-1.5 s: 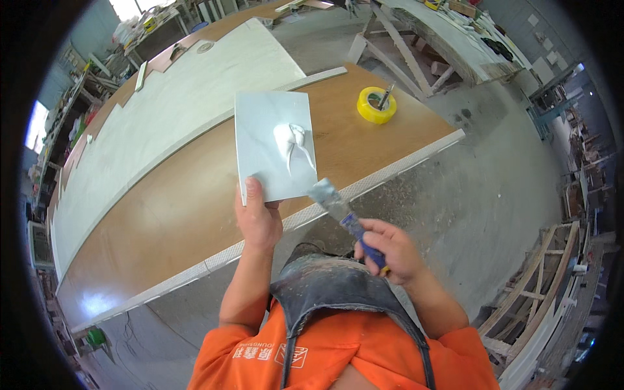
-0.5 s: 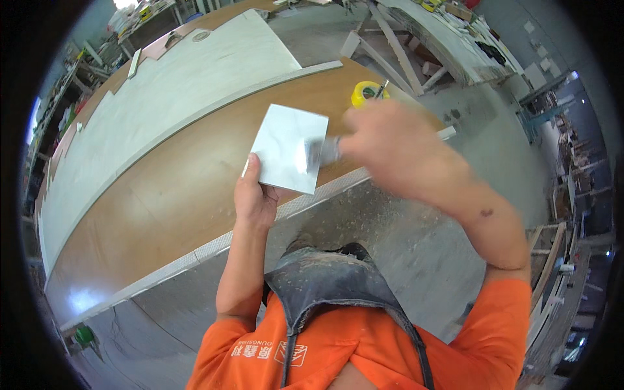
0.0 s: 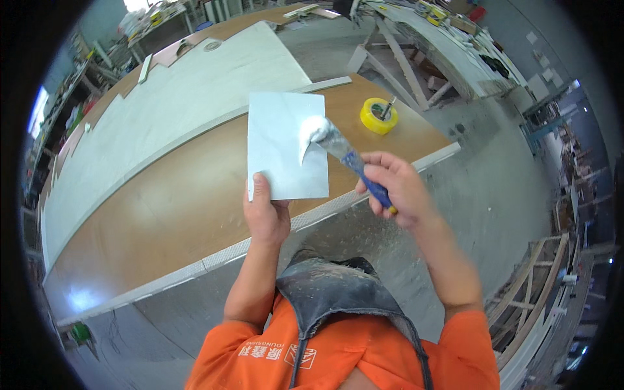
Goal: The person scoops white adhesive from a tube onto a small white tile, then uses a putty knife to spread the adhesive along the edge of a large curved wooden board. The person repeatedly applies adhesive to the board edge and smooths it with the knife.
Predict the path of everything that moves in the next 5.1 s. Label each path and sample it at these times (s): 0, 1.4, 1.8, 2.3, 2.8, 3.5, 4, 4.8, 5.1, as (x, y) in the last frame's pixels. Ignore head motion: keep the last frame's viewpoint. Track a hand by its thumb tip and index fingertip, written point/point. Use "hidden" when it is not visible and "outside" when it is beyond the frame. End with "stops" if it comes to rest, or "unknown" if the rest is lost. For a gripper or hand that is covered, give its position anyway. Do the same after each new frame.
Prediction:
white tile with adhesive: (288, 146) (329, 152) (334, 153) (328, 153) (329, 152) (311, 160) (281, 168) (288, 166) (278, 171)
blue-handled putty knife: (351, 161) (398, 204) (457, 183) (447, 172) (439, 176) (368, 197) (419, 200) (417, 187) (409, 195)
left hand: (254, 173)/(266, 160) (287, 155)/(306, 151) (308, 144)/(316, 145) (310, 140)/(311, 147) (311, 139)/(314, 145) (271, 154)/(290, 154) (241, 164)/(259, 163) (258, 156)/(268, 160) (246, 162)/(258, 166)
right hand: (369, 170)/(358, 162) (415, 223)/(413, 208) (458, 190)/(453, 186) (447, 173)/(446, 172) (435, 179)/(436, 180) (381, 217)/(381, 201) (421, 208)/(420, 203) (412, 190)/(414, 191) (405, 199)/(407, 200)

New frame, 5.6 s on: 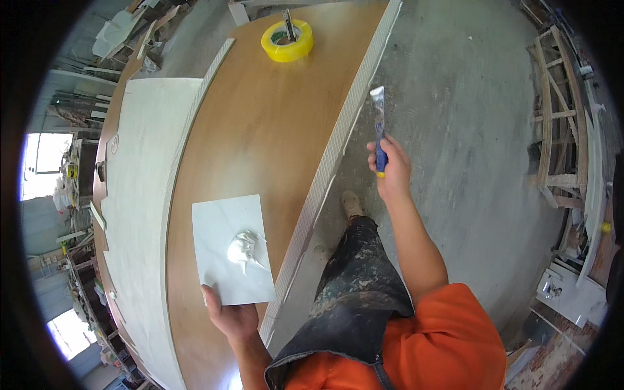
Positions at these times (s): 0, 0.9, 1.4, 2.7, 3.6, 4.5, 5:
white tile with adhesive: (232, 251) (232, 264) (219, 297) (225, 278) (228, 290) (220, 332) (223, 327)
blue-handled putty knife: (379, 132) (364, 170) (291, 328) (381, 150) (337, 204) (297, 335) (338, 230)
left hand: (200, 288)/(214, 262) (201, 300)/(215, 272) (202, 328)/(209, 303) (196, 312)/(210, 285) (200, 324)/(211, 299) (206, 355)/(213, 334) (203, 353)/(210, 332)
right hand: (384, 143)/(379, 135) (360, 188)/(363, 172) (316, 341)/(306, 330) (376, 164)/(382, 154) (331, 217)/(337, 202) (315, 347)/(308, 335) (338, 244)/(341, 228)

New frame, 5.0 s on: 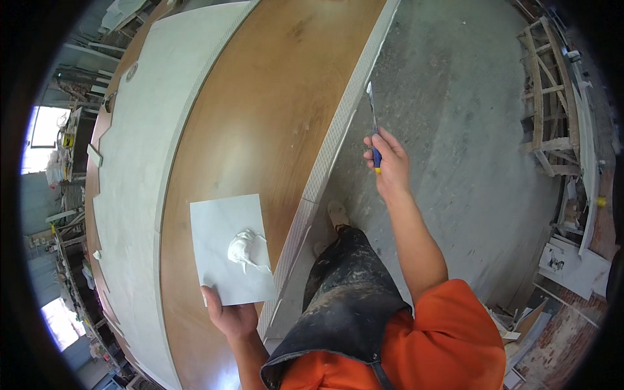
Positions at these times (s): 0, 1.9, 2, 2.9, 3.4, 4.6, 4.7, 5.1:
white tile with adhesive: (231, 251) (218, 296) (218, 296) (222, 301) (227, 309) (223, 308) (223, 309) (225, 327)
blue-handled putty knife: (374, 127) (349, 198) (349, 198) (353, 222) (286, 323) (324, 224) (324, 226) (304, 288)
left hand: (199, 289)/(212, 262) (193, 327)/(202, 303) (193, 327)/(203, 303) (198, 330)/(207, 307) (204, 335)/(214, 312) (198, 339)/(206, 315) (199, 340)/(207, 316) (204, 355)/(210, 333)
right hand: (376, 138)/(375, 129) (350, 211)/(352, 196) (349, 210)/(351, 195) (342, 242)/(350, 223) (310, 335)/(300, 324) (319, 240)/(326, 223) (319, 242)/(326, 225) (316, 311)/(314, 291)

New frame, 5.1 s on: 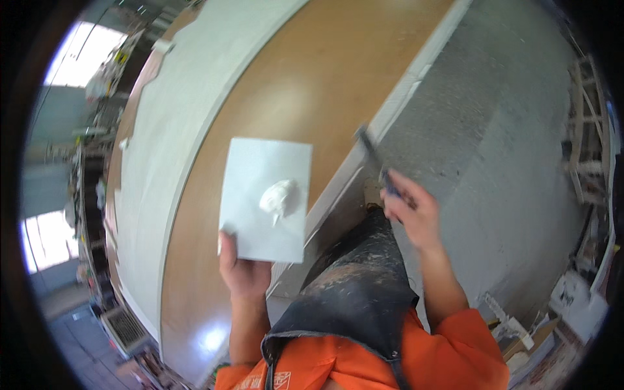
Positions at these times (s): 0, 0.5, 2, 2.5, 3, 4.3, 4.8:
white tile with adhesive: (265, 200) (230, 252) (224, 266) (216, 284) (216, 291) (201, 315) (201, 313)
blue-handled putty knife: (381, 170) (307, 296) (371, 207) (341, 219) (332, 234) (317, 272) (311, 264)
left hand: (216, 233)/(239, 207) (203, 282)/(218, 257) (191, 290)/(205, 269) (187, 303)/(200, 285) (188, 312)/(201, 295) (180, 331)/(189, 315) (180, 329)/(189, 314)
right hand: (389, 200)/(390, 179) (330, 308)/(322, 292) (364, 220)/(372, 205) (334, 231)/(344, 215) (324, 243)/(334, 230) (315, 282)/(320, 268) (306, 275)/(315, 262)

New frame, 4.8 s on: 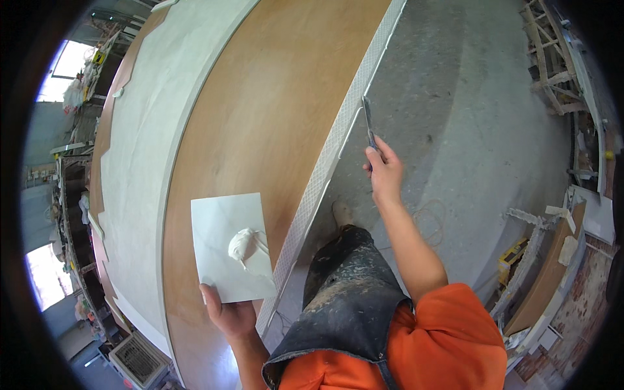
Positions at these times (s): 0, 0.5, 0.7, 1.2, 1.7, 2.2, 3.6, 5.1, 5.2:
white tile with adhesive: (232, 249) (228, 262) (226, 271) (221, 288) (227, 288) (207, 321) (222, 342) hidden (221, 322)
blue-handled putty knife: (371, 136) (378, 157) (362, 183) (345, 183) (347, 211) (272, 342) (270, 365) (321, 243) (321, 244)
left hand: (198, 286)/(212, 260) (196, 298)/(209, 272) (196, 304)/(208, 279) (194, 318)/(204, 296) (198, 318)/(210, 294) (194, 341)/(198, 320) (203, 354)/(211, 337) unknown
right hand: (368, 148)/(372, 138) (375, 170)/(376, 158) (364, 195)/(363, 178) (341, 196)/(347, 181) (338, 229)/(345, 208) (292, 351)/(280, 344) (288, 373)/(278, 370) (316, 257)/(322, 241) (316, 258)/(323, 242)

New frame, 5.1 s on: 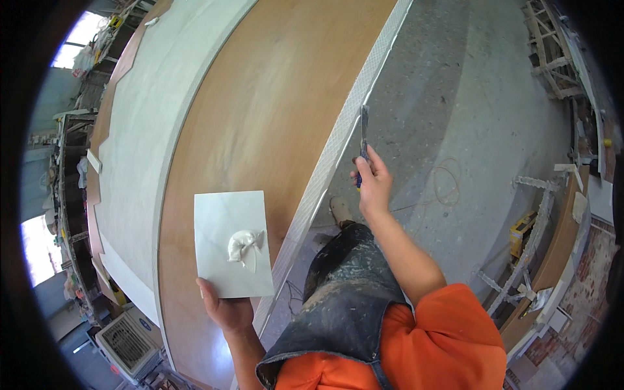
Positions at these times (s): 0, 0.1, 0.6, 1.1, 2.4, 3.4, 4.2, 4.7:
white tile with adhesive: hidden (232, 246) (221, 272) (212, 286) (216, 293) (218, 306) (205, 337) (213, 335)
blue-handled putty knife: (364, 145) (362, 149) (290, 284) (335, 255) (332, 231) (331, 250) (301, 325) (316, 246)
right hand: (359, 159)/(364, 146) (358, 163)/(363, 150) (315, 299)/(306, 278) (344, 273)/(342, 253) (331, 245)/(333, 227) (319, 270)/(328, 249) (308, 340)/(307, 322) (315, 257)/(317, 240)

